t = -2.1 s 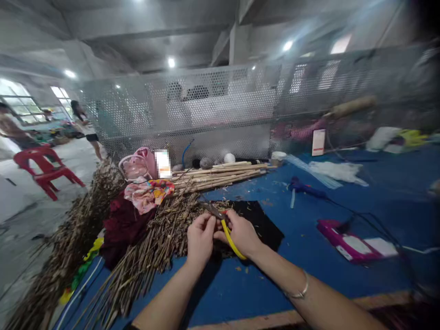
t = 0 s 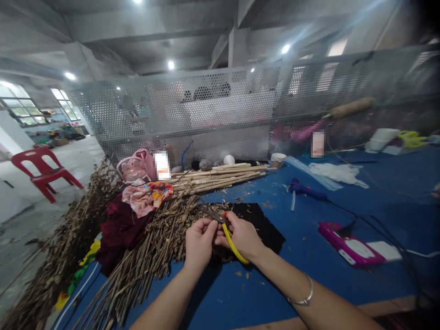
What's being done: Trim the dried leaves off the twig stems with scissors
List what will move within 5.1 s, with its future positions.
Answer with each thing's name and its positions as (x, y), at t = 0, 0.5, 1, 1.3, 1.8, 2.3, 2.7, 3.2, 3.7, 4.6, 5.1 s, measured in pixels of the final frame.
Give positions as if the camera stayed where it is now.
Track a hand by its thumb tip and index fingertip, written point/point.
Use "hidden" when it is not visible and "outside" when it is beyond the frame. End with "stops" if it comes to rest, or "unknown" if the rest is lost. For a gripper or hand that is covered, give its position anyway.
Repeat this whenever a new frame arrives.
left hand: (218, 222)/(218, 225) (218, 222)/(218, 220) (218, 223)/(221, 221) (216, 221)/(219, 220) (215, 221)/(216, 217) (214, 219)/(216, 218) (217, 220)/(220, 222) (216, 220)/(217, 221) (215, 220)/(216, 217) (215, 221)/(215, 221) (213, 220)/(214, 222)

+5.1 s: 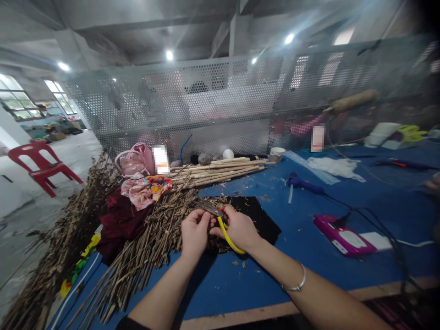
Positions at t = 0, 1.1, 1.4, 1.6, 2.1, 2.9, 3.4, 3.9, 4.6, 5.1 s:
scissors with yellow and red handles: (221, 220) (235, 207) (234, 208) (237, 208) (221, 218) (222, 221) (227, 211) (240, 200) (236, 200) (235, 201)
thin dried leafy twig: (208, 214) (220, 217) (221, 218) (222, 219) (205, 211) (207, 213) (205, 210) (162, 197) hidden hidden
thin dried leafy twig: hidden hidden hidden hidden hidden hidden hidden hidden (164, 205) (175, 189)
left hand: (211, 211)/(212, 214) (220, 220)/(221, 217) (221, 221)/(225, 219) (222, 222)/(229, 222) (208, 209)/(211, 211) (207, 213)/(212, 217) (207, 212)/(210, 211) (162, 200)/(160, 200) (170, 211)/(169, 211) (172, 199)/(173, 195)
right hand: (213, 231)/(222, 215) (221, 216)/(226, 212) (222, 217)/(226, 212) (222, 214)/(226, 208) (214, 231)/(219, 214) (210, 235)/(219, 218) (218, 222)/(226, 212) (231, 204)/(238, 207) (229, 205)/(237, 209) (228, 206)/(236, 210)

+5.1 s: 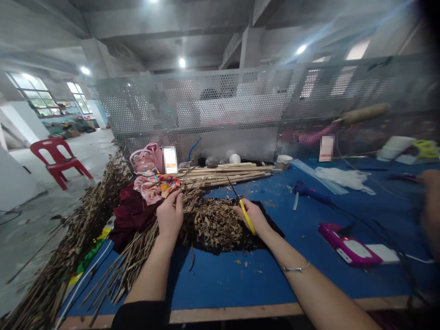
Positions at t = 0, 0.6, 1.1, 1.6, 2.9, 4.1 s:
scissors with yellow and red handles: (241, 203) (232, 211) (232, 219) (231, 223) (241, 204) (245, 206)
thin dried leafy twig: (184, 187) (200, 199) (213, 211) (213, 211) (229, 216) (224, 216)
left hand: (182, 195)/(182, 192) (200, 202)/(201, 203) (213, 212)/(215, 215) (210, 212)/(212, 218) (223, 222)/(233, 216) (225, 213)/(221, 218)
right hand: (233, 207)/(241, 211) (224, 215)/(231, 211) (224, 234)/(228, 217) (221, 233)/(235, 229) (228, 212)/(233, 214) (229, 215)/(232, 214)

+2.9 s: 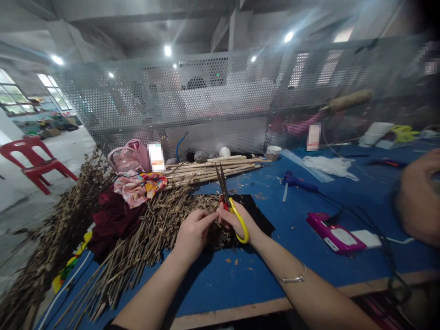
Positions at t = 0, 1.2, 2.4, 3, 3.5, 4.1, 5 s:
scissors with yellow and red handles: (229, 202) (232, 203) (231, 203) (223, 211) (217, 216) stops
thin dried leafy twig: (217, 214) (211, 216) (210, 217) (202, 209) (208, 215) stops
left hand: (210, 222)/(221, 214) (211, 212)/(208, 218) (209, 212)/(207, 215) (198, 206)/(201, 206) (209, 216)/(213, 223) stops
right hand: (215, 211)/(221, 213) (217, 214)/(220, 212) (215, 215)/(220, 211) (209, 222)/(215, 219) (207, 234)/(212, 214) (206, 233)/(216, 221) (206, 233)/(214, 211)

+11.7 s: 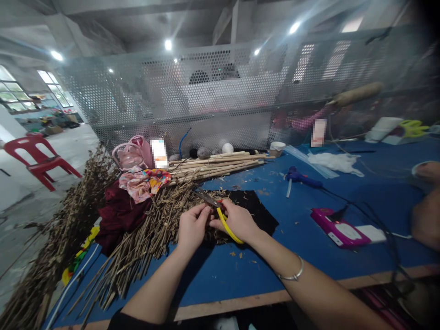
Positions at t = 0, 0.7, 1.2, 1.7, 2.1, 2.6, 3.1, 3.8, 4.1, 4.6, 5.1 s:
left hand: (210, 208)/(215, 208) (211, 209)/(216, 211) (210, 208)/(211, 207) (212, 210)/(212, 210) (212, 209)/(214, 209) (213, 210)/(217, 212) (210, 207)/(213, 213) (210, 208)/(214, 213) (208, 206)/(212, 212) (209, 208)/(213, 210) (211, 209)/(213, 217)

